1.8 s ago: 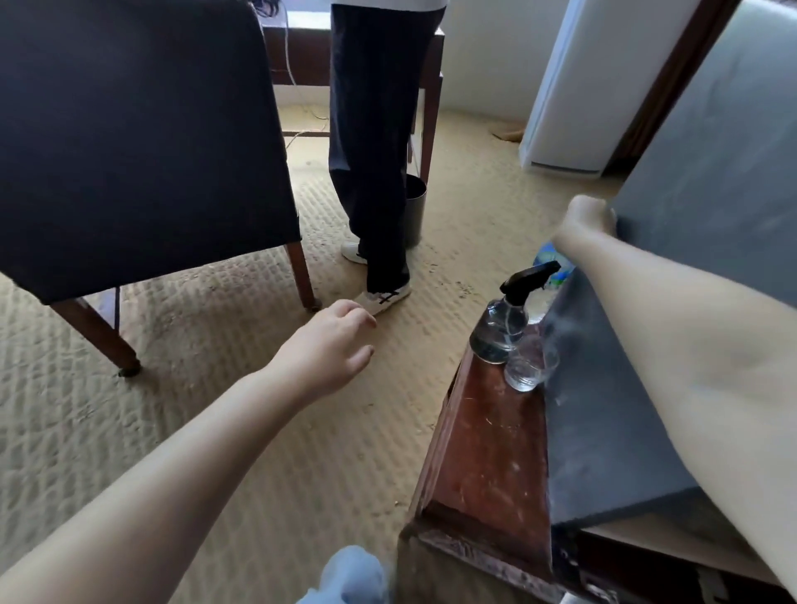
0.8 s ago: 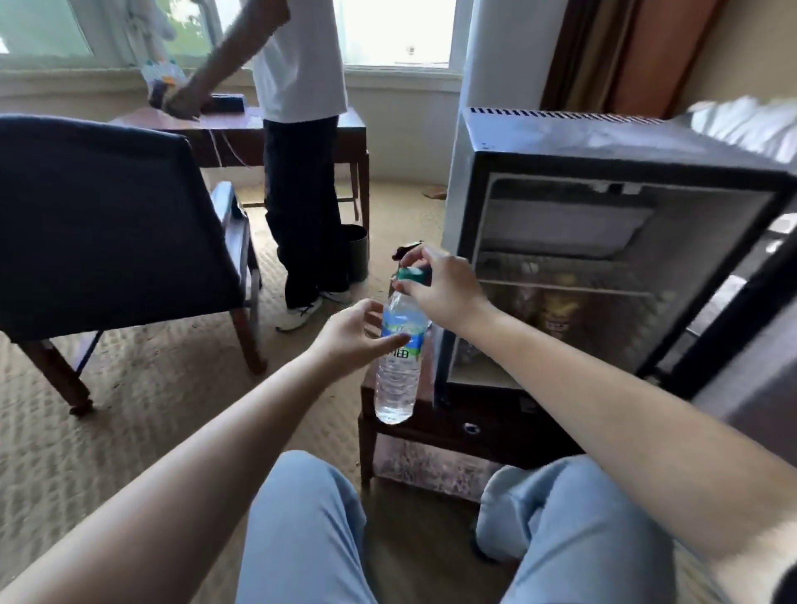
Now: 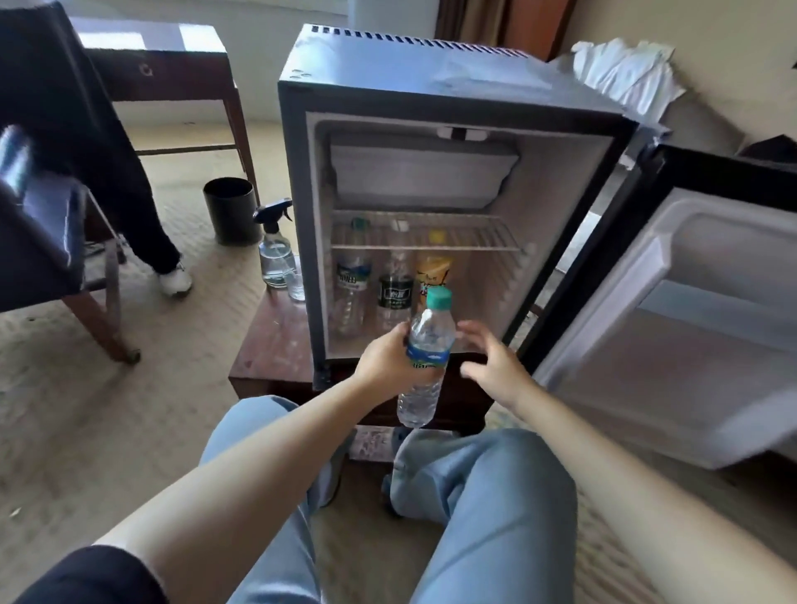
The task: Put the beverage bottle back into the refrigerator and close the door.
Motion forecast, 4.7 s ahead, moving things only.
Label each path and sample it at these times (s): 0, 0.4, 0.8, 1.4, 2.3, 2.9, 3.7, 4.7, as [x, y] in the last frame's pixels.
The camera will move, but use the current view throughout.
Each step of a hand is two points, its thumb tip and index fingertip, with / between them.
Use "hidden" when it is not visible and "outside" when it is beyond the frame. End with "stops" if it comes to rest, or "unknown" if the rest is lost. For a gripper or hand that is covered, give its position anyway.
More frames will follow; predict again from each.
clear water bottle with green cap and blue label: [426, 359] [469, 337] [473, 288] [468, 283] [457, 299] [463, 298] [471, 296] [469, 287]
left hand: [446, 370]/[422, 339] [439, 353]/[434, 318] [379, 364]/[386, 357] [328, 363]/[337, 356] [291, 359]/[298, 356] [366, 351]/[374, 346] [383, 360]/[388, 354] [373, 361]/[380, 356]
right hand: [456, 365]/[457, 326] [446, 348]/[467, 339] [456, 300]/[485, 281] [450, 301]/[484, 287] [458, 323]/[472, 304] [439, 308]/[439, 304] [446, 315]/[472, 308] [446, 313]/[475, 295]

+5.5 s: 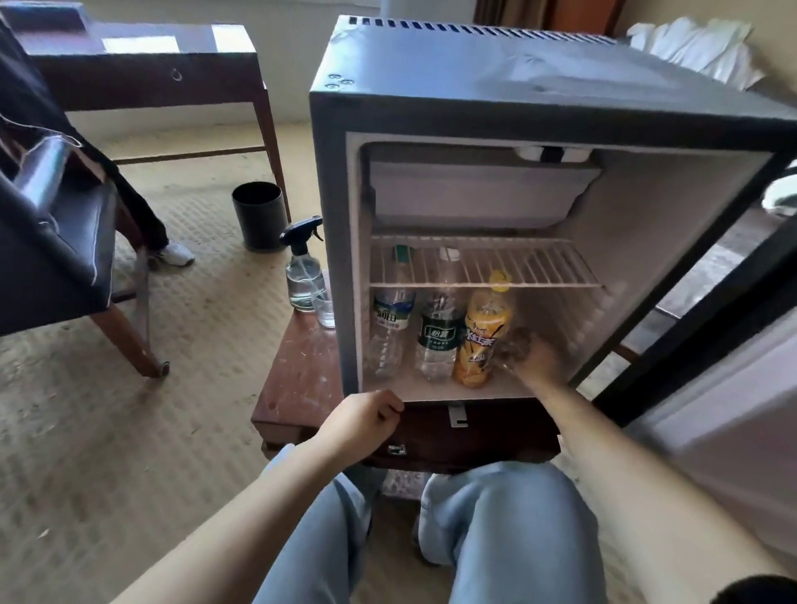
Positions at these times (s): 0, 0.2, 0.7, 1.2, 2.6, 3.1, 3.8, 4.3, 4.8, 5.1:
clear water bottle with green cap and blue label: [512, 346] [517, 345] [530, 342] [538, 343] [521, 313] stops
left hand: [392, 412]/[400, 403] [423, 398]/[433, 389] [476, 392]/[482, 371] [483, 388]/[483, 357] [488, 369]/[488, 356] [485, 371]/[487, 358] [486, 378]/[488, 364] [424, 409]/[431, 398] [263, 383]/[267, 372] [306, 327]/[313, 301]
right hand: [502, 354]/[513, 339] [488, 348]/[488, 332] [501, 356]/[539, 353] [517, 363]/[549, 336] [490, 346]/[527, 324] [494, 355]/[507, 327] [484, 349]/[513, 328] [504, 395]/[506, 383] [390, 413]/[384, 411] [394, 381]/[390, 377]

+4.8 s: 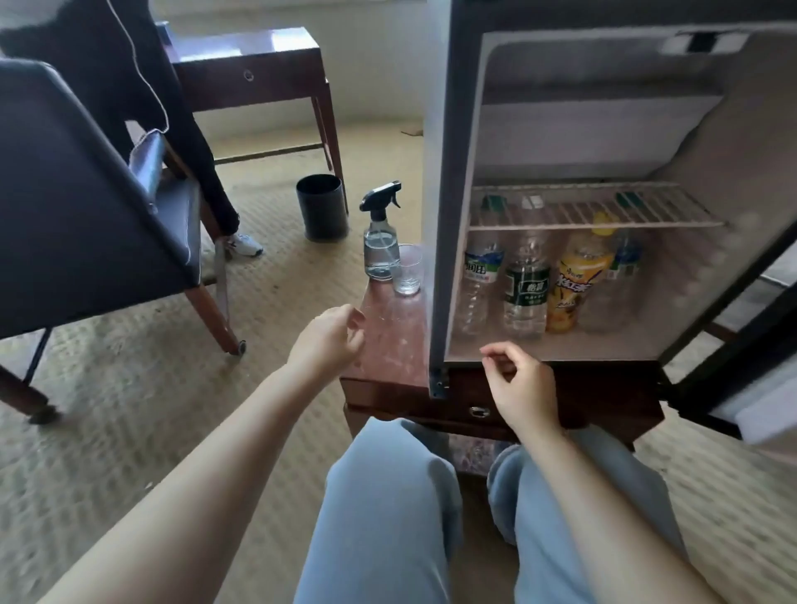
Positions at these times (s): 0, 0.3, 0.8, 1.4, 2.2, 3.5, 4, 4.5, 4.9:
small clear drinking glass: [407, 270] [407, 266] [408, 270] [392, 333] [546, 235] [504, 186] stops
black mini fridge door: [753, 367] [753, 367] [753, 367] [753, 367] [753, 367] outside outside outside outside
left hand: [360, 330]/[361, 322] [390, 287]/[394, 264] [392, 276]/[393, 276] [381, 334]/[372, 334] [449, 295]/[456, 260] outside outside outside outside
right hand: [486, 361]/[480, 358] [484, 334]/[480, 330] [494, 339]/[486, 332] [478, 391]/[484, 377] [517, 225]/[575, 187] outside outside outside unknown

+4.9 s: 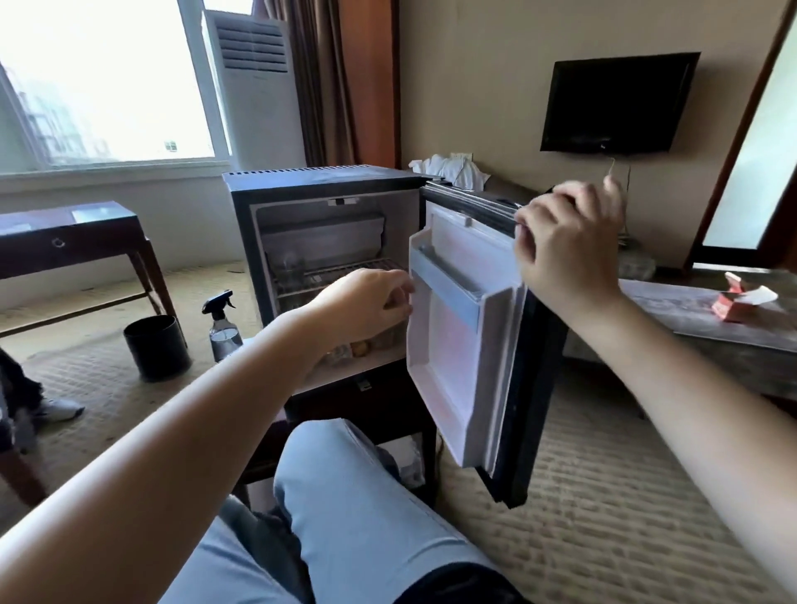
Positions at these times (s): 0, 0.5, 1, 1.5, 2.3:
black mini fridge door: [479, 336] [394, 353] [357, 301] [349, 277] [345, 281]
left hand: [410, 304]/[413, 288] [316, 298]/[315, 271] [229, 255]/[227, 221] [239, 254]/[227, 216] [240, 242]/[228, 209]
right hand: [526, 225]/[526, 222] [364, 242]/[365, 214] [258, 227]/[246, 191] [254, 233]/[242, 181] [292, 224]/[282, 184]

